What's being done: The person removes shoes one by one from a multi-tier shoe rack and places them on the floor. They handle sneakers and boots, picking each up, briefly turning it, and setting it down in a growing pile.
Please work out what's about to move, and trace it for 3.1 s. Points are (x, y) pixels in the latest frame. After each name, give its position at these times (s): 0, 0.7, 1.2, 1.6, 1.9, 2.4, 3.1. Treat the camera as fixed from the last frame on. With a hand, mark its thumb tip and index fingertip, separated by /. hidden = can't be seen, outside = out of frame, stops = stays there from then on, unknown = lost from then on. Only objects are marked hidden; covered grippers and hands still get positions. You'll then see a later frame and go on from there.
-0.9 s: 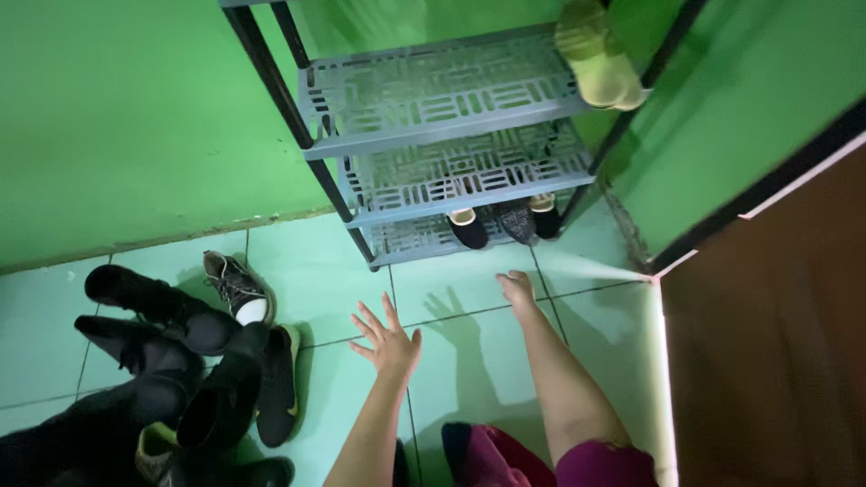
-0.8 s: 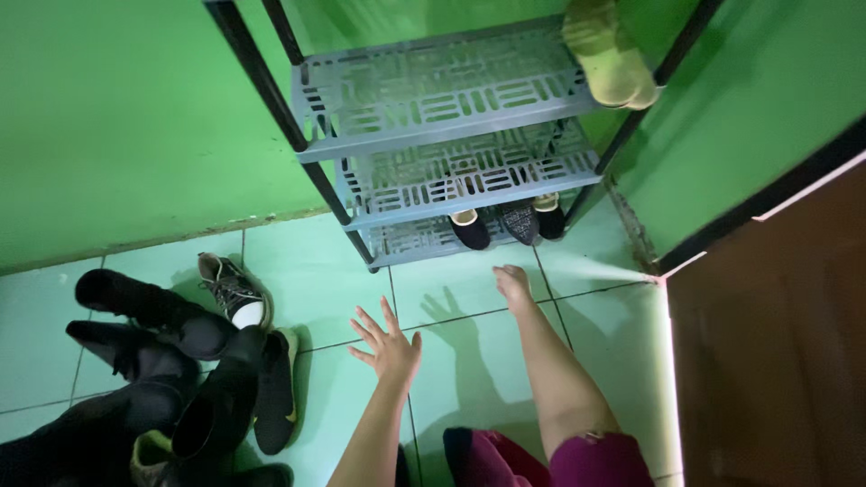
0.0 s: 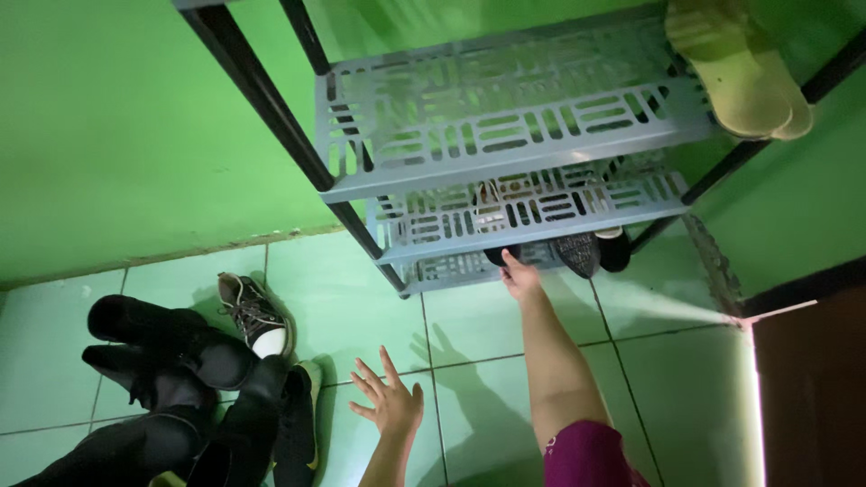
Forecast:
black flat shoe with cream trim and strap: (497, 235) (497, 305) (351, 350) (260, 429) outside outside (156, 483)
left hand: (418, 386)/(381, 348) (457, 408)/(435, 387) (400, 391)/(408, 382) (308, 454)/(313, 442) outside outside (274, 481)/outside
right hand: (502, 246)/(505, 253) (511, 337)/(513, 338) (413, 392)/(408, 389) (338, 452)/(343, 457) (370, 447)/(373, 445) (414, 438)/(415, 430) (398, 441)/(400, 427)

